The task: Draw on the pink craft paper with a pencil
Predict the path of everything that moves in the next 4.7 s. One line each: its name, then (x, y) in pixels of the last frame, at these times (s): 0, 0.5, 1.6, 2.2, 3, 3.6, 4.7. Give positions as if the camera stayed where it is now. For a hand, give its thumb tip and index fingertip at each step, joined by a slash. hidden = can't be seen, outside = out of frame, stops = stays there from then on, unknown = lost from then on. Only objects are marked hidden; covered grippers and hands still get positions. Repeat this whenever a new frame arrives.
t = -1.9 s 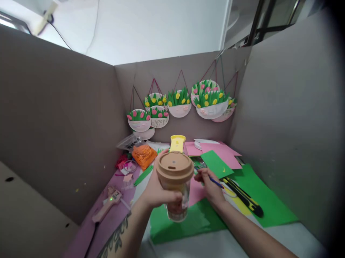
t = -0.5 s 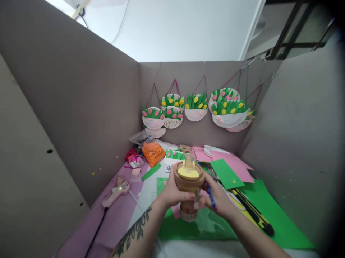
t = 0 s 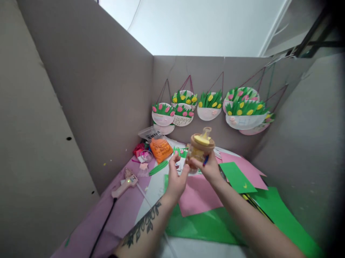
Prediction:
clear drinking bottle with tan and yellow lid: (199, 152) (185, 135) stops
blue pencil: (206, 160) (187, 139) (214, 182) (215, 185) (216, 189) (219, 187) (217, 185)
left hand: (187, 165)/(179, 155) (175, 166)/(172, 166) (175, 164)/(172, 164) (175, 162)/(173, 162) (174, 163)/(171, 163) (182, 178)/(185, 176) (183, 182)/(188, 184)
right hand: (192, 159)/(202, 146) (178, 138)/(189, 134) (215, 176)/(204, 177) (215, 177)/(206, 178) (214, 181)/(207, 183) (214, 179)/(209, 185) (205, 180)/(210, 182)

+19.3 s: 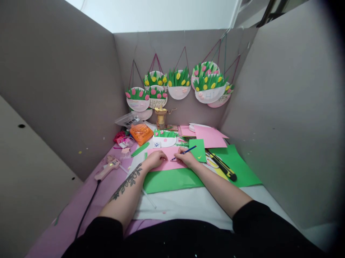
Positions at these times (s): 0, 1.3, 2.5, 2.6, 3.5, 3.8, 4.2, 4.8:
right hand: (174, 154)/(179, 156) (179, 150)/(184, 153) (176, 155)/(181, 157) stops

